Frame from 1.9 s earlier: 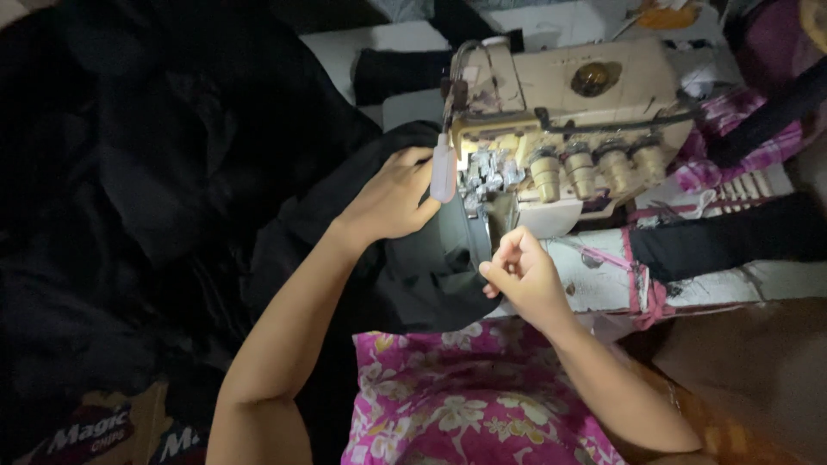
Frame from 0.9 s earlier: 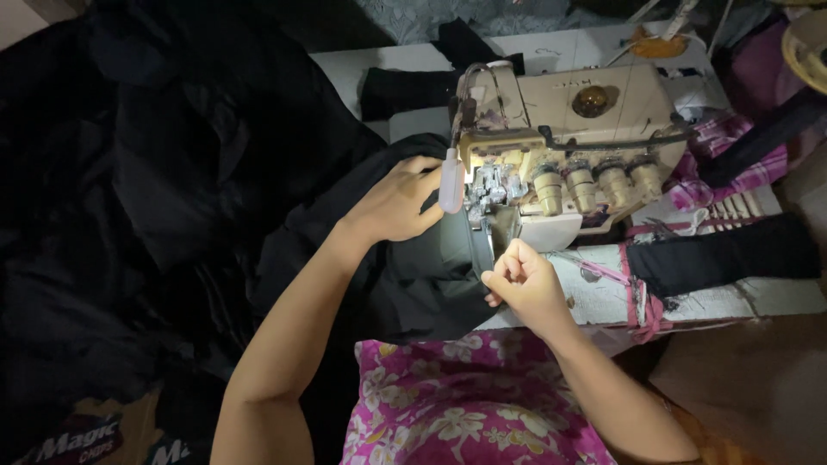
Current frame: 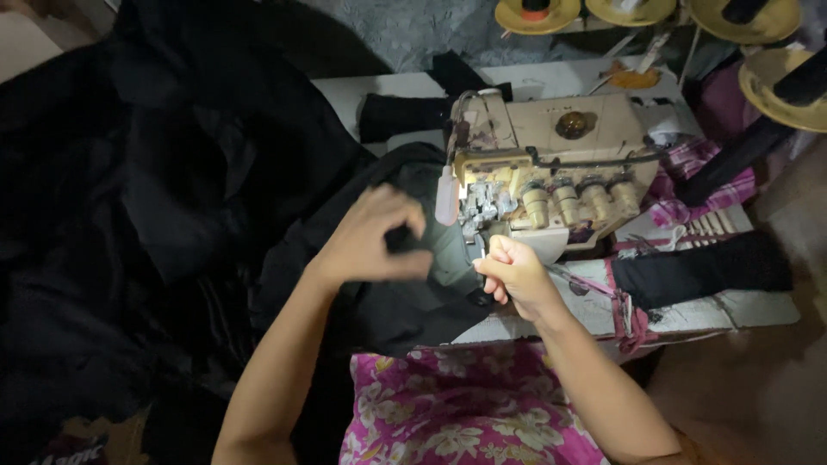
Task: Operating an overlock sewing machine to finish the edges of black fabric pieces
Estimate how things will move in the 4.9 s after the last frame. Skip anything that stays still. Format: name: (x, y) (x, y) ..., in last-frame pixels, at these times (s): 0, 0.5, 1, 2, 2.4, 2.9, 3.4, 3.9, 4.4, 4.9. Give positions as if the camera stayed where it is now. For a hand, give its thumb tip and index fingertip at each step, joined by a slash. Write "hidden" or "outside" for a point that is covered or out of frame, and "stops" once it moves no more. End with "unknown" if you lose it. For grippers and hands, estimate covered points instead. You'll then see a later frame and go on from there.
black fabric piece: (394, 278) (401, 259) (391, 269) (378, 272) (379, 276) (383, 269) (391, 266) (392, 289) (395, 297) (375, 274)
left hand: (430, 262)/(416, 234) (394, 302)/(390, 274) (386, 328)/(374, 268) (345, 290)/(374, 303) (341, 294)/(362, 250) (384, 304)/(385, 321) (425, 342)/(396, 334) (387, 263)/(363, 273) (397, 299)/(417, 295) outside
right hand: (475, 263)/(505, 264) (447, 307)/(467, 312) (454, 286)/(450, 292) (437, 277)/(430, 274) (434, 290)/(431, 276) (452, 313)/(478, 322) (483, 328)/(503, 318) (498, 287)/(513, 294) (497, 277)/(493, 273) (414, 300)/(431, 281)

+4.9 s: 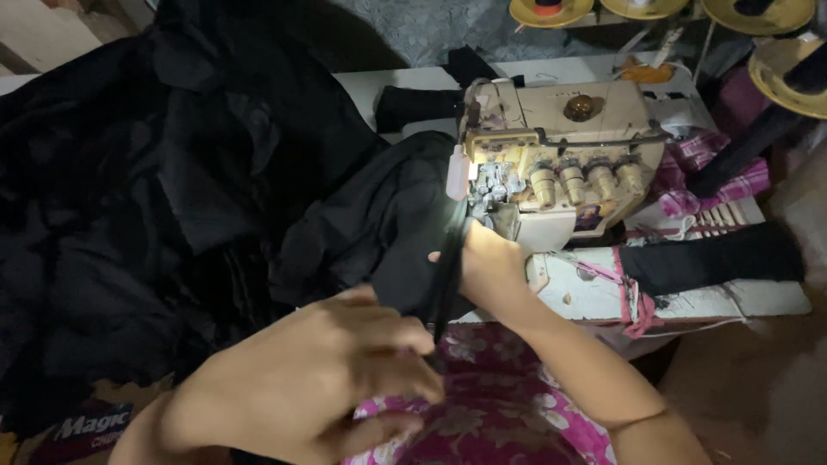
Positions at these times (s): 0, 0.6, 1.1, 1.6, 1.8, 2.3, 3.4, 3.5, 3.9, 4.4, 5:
black fabric piece: (394, 239) (395, 261) (389, 250) (376, 235) (375, 239) (370, 237) (372, 237) (389, 239) (423, 253) (417, 259) (402, 229)
left hand: (425, 422)/(438, 404) (446, 428)/(395, 390) (374, 330)/(337, 335) (317, 292)/(297, 291) (324, 296)/(306, 291) (346, 307)/(317, 305) (335, 288)/(325, 286) (351, 248)/(347, 251) (465, 260)/(450, 267) (459, 245)/(456, 248) (451, 192)/(439, 189)
right hand: (429, 275)/(445, 258) (439, 429)/(461, 400) (420, 333)/(420, 299) (410, 300)/(407, 297) (458, 250)/(443, 250) (421, 240)/(412, 262) (436, 267)/(435, 257) (453, 295)/(465, 293) (495, 350)/(502, 352) (490, 329)/(497, 329) (481, 264)/(487, 260)

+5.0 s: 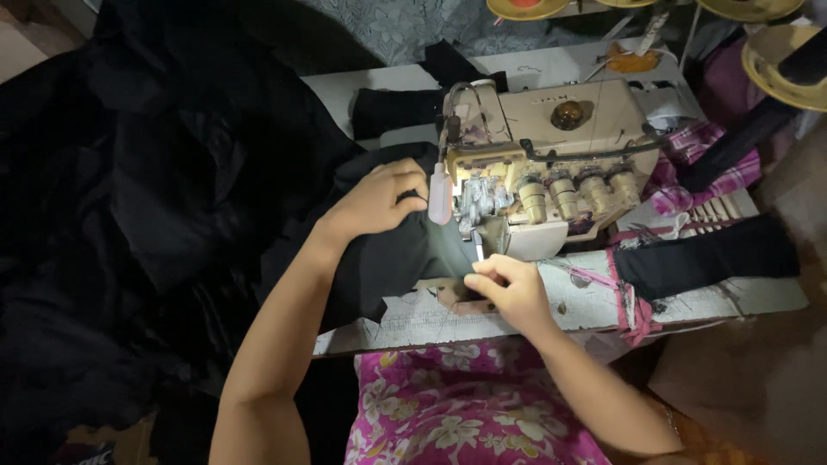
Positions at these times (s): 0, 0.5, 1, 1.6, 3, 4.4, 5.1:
black fabric piece: (381, 245) (366, 223) (374, 267) (379, 268) (385, 228) (390, 252) (375, 235)
left hand: (431, 204)/(418, 200) (418, 287)/(410, 288) (370, 296)/(356, 272) (374, 297)/(364, 290) (386, 202)/(381, 226) (375, 263)/(398, 275) (344, 218)/(371, 213)
right hand: (468, 278)/(474, 273) (470, 257)/(465, 252) (459, 311)/(473, 311) (461, 312)/(472, 307) (466, 262)/(467, 258) (485, 360)/(485, 356) (467, 272)/(467, 270)

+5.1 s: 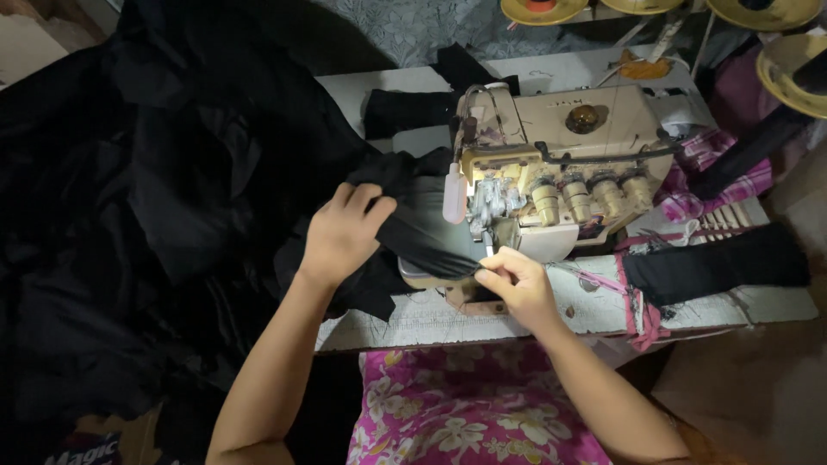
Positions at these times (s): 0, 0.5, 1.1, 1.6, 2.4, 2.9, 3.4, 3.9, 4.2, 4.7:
black fabric piece: (388, 232) (390, 275) (373, 278) (357, 283) (352, 284) (349, 286) (373, 265) (395, 256) (399, 235) (381, 251)
left hand: (357, 215)/(385, 210) (389, 262)/(414, 263) (339, 344)/(323, 337) (328, 342)/(321, 339) (329, 353)/(317, 370) (315, 358)/(321, 359) (426, 338)/(394, 313) (391, 280)/(389, 294) (389, 239)/(386, 249) (468, 359)/(449, 362)
right hand: (477, 272)/(477, 270) (480, 257)/(472, 250) (480, 269)/(464, 265) (433, 278)/(438, 274) (429, 298)/(431, 285) (420, 292)/(433, 284) (489, 333)/(489, 331) (492, 342)/(492, 344) (477, 290)/(478, 293) (485, 286)/(472, 283)

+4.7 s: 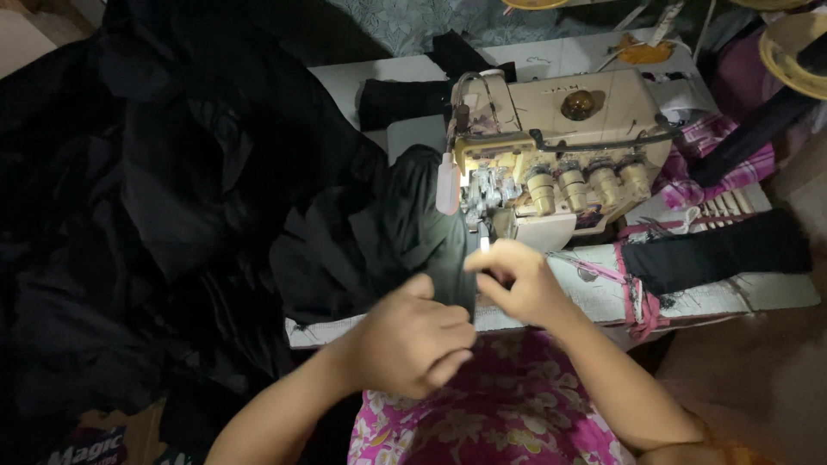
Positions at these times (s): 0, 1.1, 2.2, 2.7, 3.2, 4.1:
black fabric piece: (375, 239) (370, 250) (342, 225) (340, 245) (344, 246) outside
pink thread snips: (597, 271) (597, 271) (584, 263) (582, 265) (461, 223) (582, 267)
left hand: (464, 347)/(445, 350) (487, 311)/(476, 318) (437, 219)/(422, 229) (440, 239)/(424, 245) (439, 251)/(423, 253) outside
right hand: (482, 273)/(469, 271) (513, 264)/(502, 266) (576, 273)/(580, 260) (584, 269)/(578, 275) (458, 237)/(478, 235) (587, 261)/(589, 248)

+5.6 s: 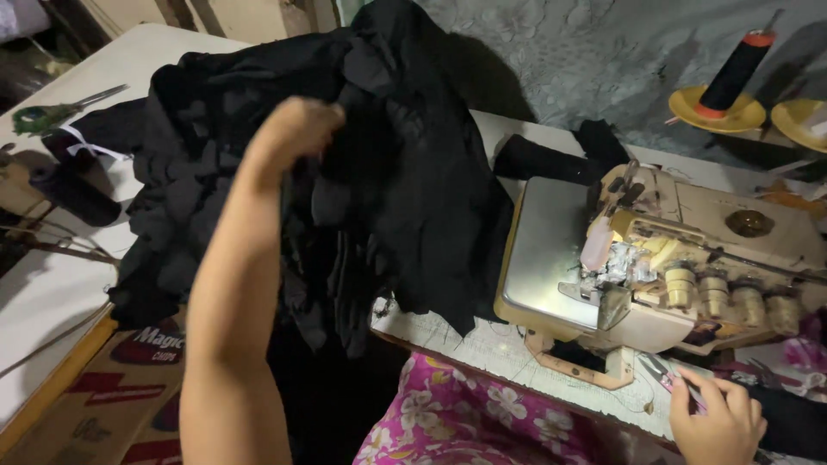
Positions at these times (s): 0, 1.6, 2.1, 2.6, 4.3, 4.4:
pink thread snips: (672, 380) (685, 395) (685, 395) (685, 395) (685, 395) hidden
black fabric piece: (394, 181) (503, 168) (521, 236) (480, 199) hidden (406, 71)
right hand: (686, 378)/(689, 368) outside (597, 236)/(670, 131) (571, 310)/(585, 312) (817, 314)/outside (699, 453)/(682, 376)

